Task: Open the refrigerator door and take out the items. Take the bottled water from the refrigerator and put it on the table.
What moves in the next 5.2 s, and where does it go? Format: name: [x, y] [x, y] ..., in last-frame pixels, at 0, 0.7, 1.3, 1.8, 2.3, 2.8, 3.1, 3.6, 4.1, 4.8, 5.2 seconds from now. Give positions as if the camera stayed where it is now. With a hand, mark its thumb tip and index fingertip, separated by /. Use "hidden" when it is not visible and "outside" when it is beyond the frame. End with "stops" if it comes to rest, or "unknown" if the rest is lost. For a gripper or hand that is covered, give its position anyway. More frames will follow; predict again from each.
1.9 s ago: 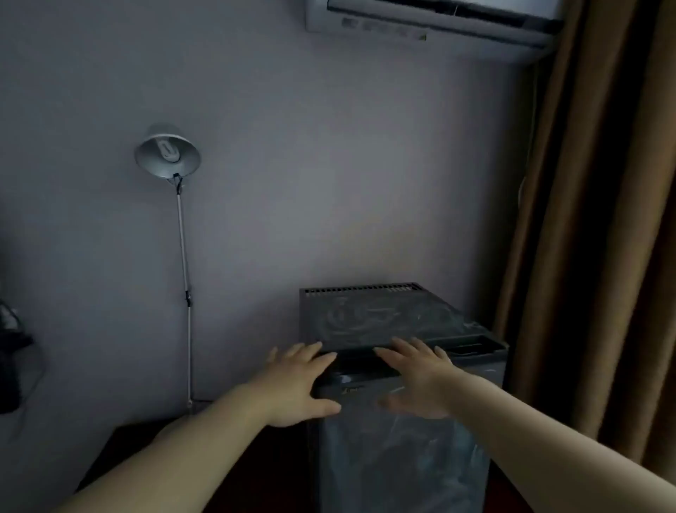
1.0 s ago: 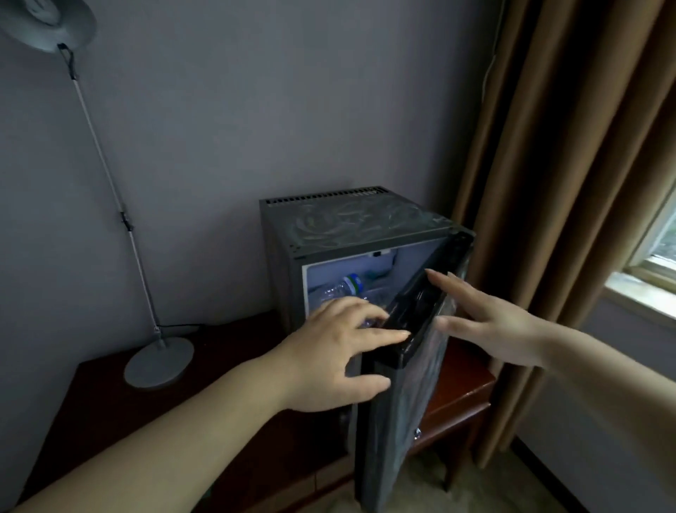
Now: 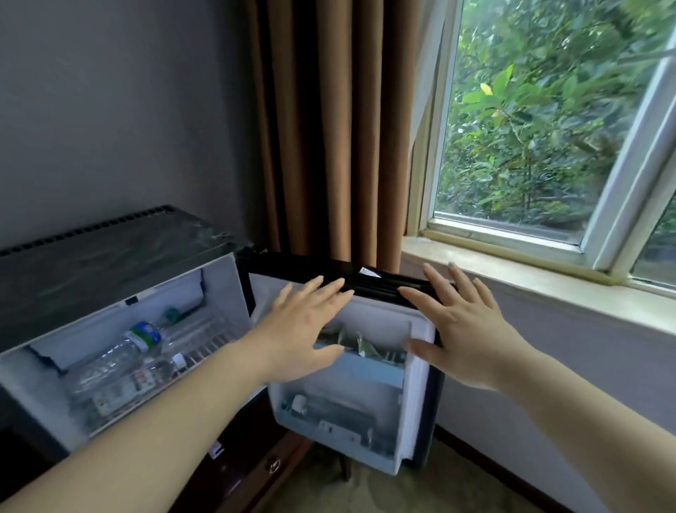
clear water bottle with white cap: [333, 419] [333, 419] [333, 419] [333, 423] [303, 450] outside outside outside outside stops
left hand: [343, 342]/[353, 285] [276, 437]/[281, 396] [307, 430]/[308, 390] [310, 434]/[310, 402] [268, 452]/[275, 434] outside outside outside outside [95, 465]/[97, 410] [144, 378]/[127, 337]
right hand: [406, 338]/[404, 279] [342, 495]/[354, 444] [335, 458]/[352, 411] [345, 455]/[354, 413] [325, 477]/[326, 435] outside/[142, 511] outside outside outside [145, 447]/[157, 389] [180, 377]/[179, 340]

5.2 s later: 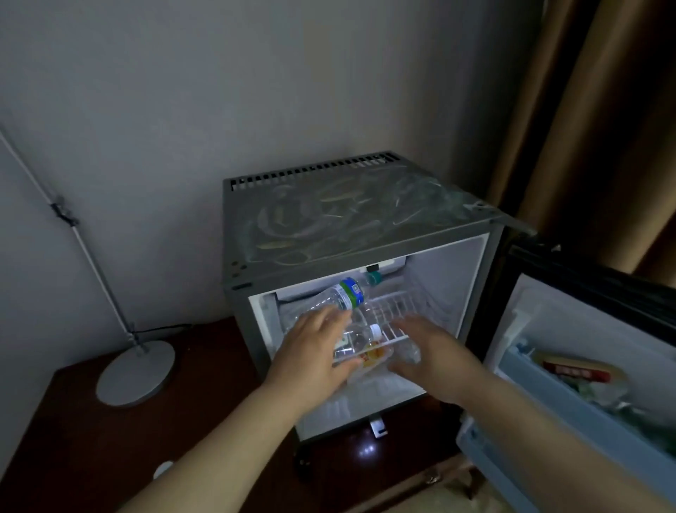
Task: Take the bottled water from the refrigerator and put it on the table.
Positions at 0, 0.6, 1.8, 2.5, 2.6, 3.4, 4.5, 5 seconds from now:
green-capped bottle with blue-green label: [336, 299] [350, 297] outside outside outside outside outside hidden
left hand: [361, 355]/[351, 301] [335, 321]/[338, 279] outside/[257, 475] outside outside outside outside outside/[201, 477]
right hand: [390, 364]/[391, 318] [391, 341]/[394, 295] outside/[319, 475] outside outside outside outside outside/[294, 462]

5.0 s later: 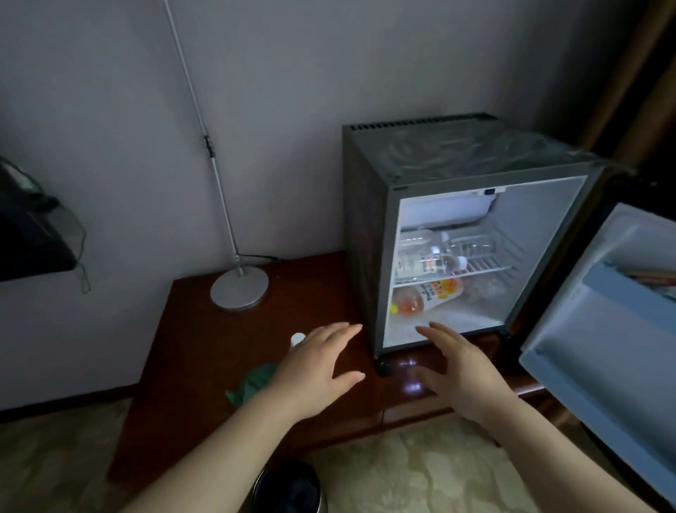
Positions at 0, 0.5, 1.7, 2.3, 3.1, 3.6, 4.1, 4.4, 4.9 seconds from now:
clear water bottle with white cap: [428, 265] [428, 265] [439, 267] [442, 271] [426, 290] [388, 337] [357, 362] [352, 357] [357, 353]
left hand: [363, 368]/[360, 317] [458, 277]/[453, 238] [447, 275]/[443, 247] [447, 278]/[443, 251] [441, 302]/[430, 272] [405, 347]/[386, 326] [374, 367]/[355, 349] [364, 363]/[347, 342] [392, 326]/[376, 291]
right hand: [411, 372]/[417, 325] [472, 276]/[472, 250] [465, 269]/[464, 256] [470, 286]/[467, 253] [457, 290]/[450, 254] [438, 326]/[426, 289] [391, 359]/[376, 333] [378, 354]/[362, 338] [427, 319]/[411, 297]

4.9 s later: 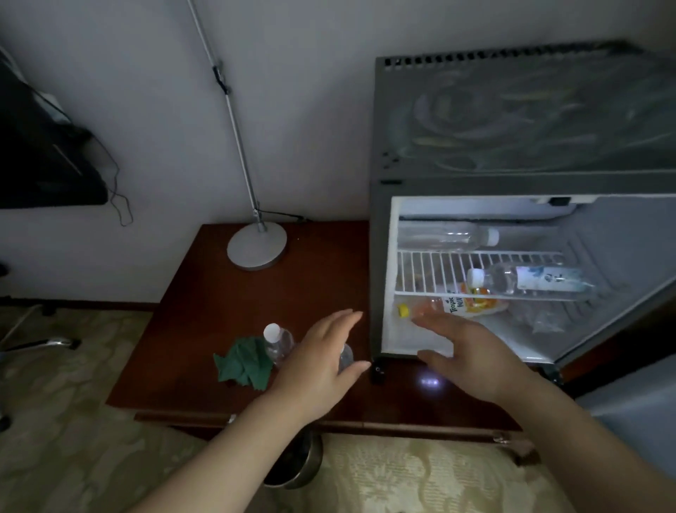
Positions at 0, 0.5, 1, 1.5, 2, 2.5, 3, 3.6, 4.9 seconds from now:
clear water bottle with white cap: [530, 280] [530, 280] [538, 285] [410, 362] [197, 396] [113, 382] [127, 364] [113, 354] [113, 354]
clear water bottle with white cap: [446, 236] [446, 236] [446, 236] [446, 236] [446, 236] [446, 236] [446, 236] [446, 236] [460, 233]
left hand: [367, 357]/[359, 306] [483, 312]/[494, 262] [499, 298]/[501, 271] [389, 359]/[388, 337] [186, 383]/[200, 353] [112, 373]/[124, 353] [123, 359]/[138, 337] [171, 343]/[185, 296] [465, 264]/[449, 221]
right hand: [421, 355]/[410, 319] [505, 319]/[528, 262] [518, 312]/[539, 262] [394, 390]/[396, 337] [198, 426]/[213, 376] [120, 403]/[131, 372] [131, 384]/[148, 355] [204, 366]/[220, 308] [470, 263]/[489, 223]

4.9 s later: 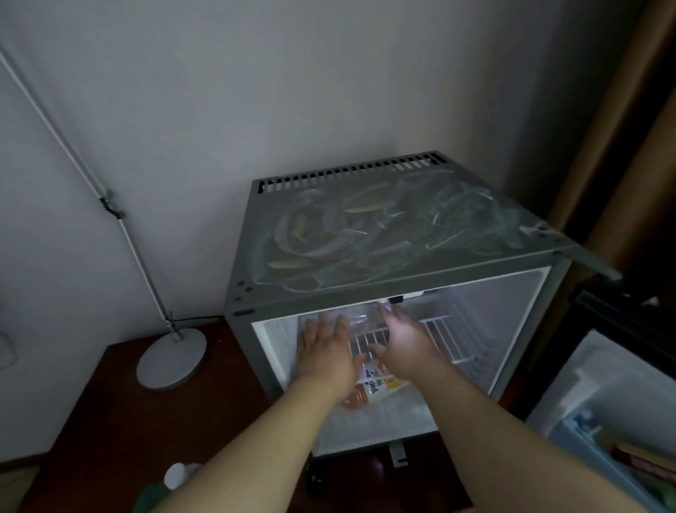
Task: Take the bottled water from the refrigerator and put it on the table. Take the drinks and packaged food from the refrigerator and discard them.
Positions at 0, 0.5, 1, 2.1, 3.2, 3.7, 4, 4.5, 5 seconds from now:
clear water bottle with white cap: [354, 319] [353, 322] [365, 341] [27, 511] [31, 484] [53, 490] stops
left hand: [364, 349]/[343, 309] [357, 355]/[342, 314] [369, 372]/[361, 320] outside/[40, 464] outside/[27, 462] [6, 501]/[41, 463] outside outside outside
right hand: [371, 345]/[381, 302] [387, 333]/[381, 311] [392, 351]/[396, 330] outside outside [1, 495]/[23, 473] outside/[39, 476] outside outside

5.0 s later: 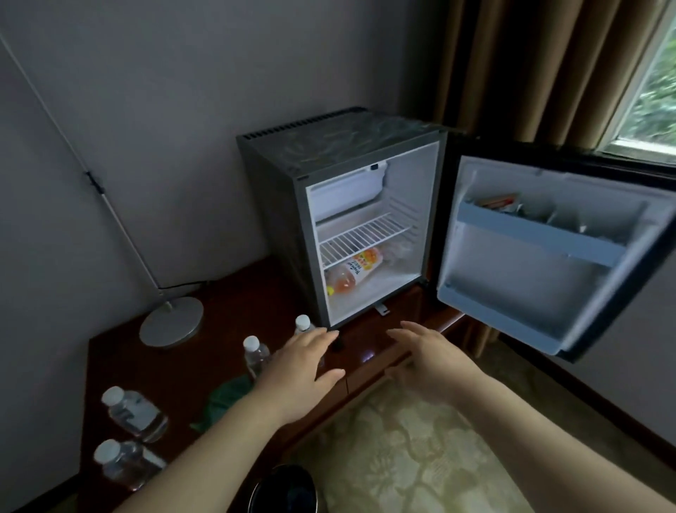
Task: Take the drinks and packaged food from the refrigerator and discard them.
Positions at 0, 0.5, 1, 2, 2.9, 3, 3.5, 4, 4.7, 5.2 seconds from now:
Tropicana juice bottle with yellow cap: [354, 272] [354, 272] [354, 272] [361, 270] [378, 304] [371, 315] [280, 466] outside [260, 477] hidden
left hand: [343, 364]/[337, 322] [359, 291]/[355, 261] [367, 280]/[361, 257] [351, 294]/[342, 276] [357, 314]/[352, 300] [350, 325]/[346, 309] [251, 491]/[247, 469] outside [273, 510]/[260, 488] [307, 384]/[294, 359]
right hand: [387, 369]/[386, 325] [394, 302]/[398, 269] [393, 288]/[396, 264] [396, 284]/[386, 268] [392, 317]/[373, 286] [387, 331]/[367, 302] [303, 485]/[279, 441] outside/[271, 500] [299, 498]/[289, 466] [333, 387]/[320, 355]

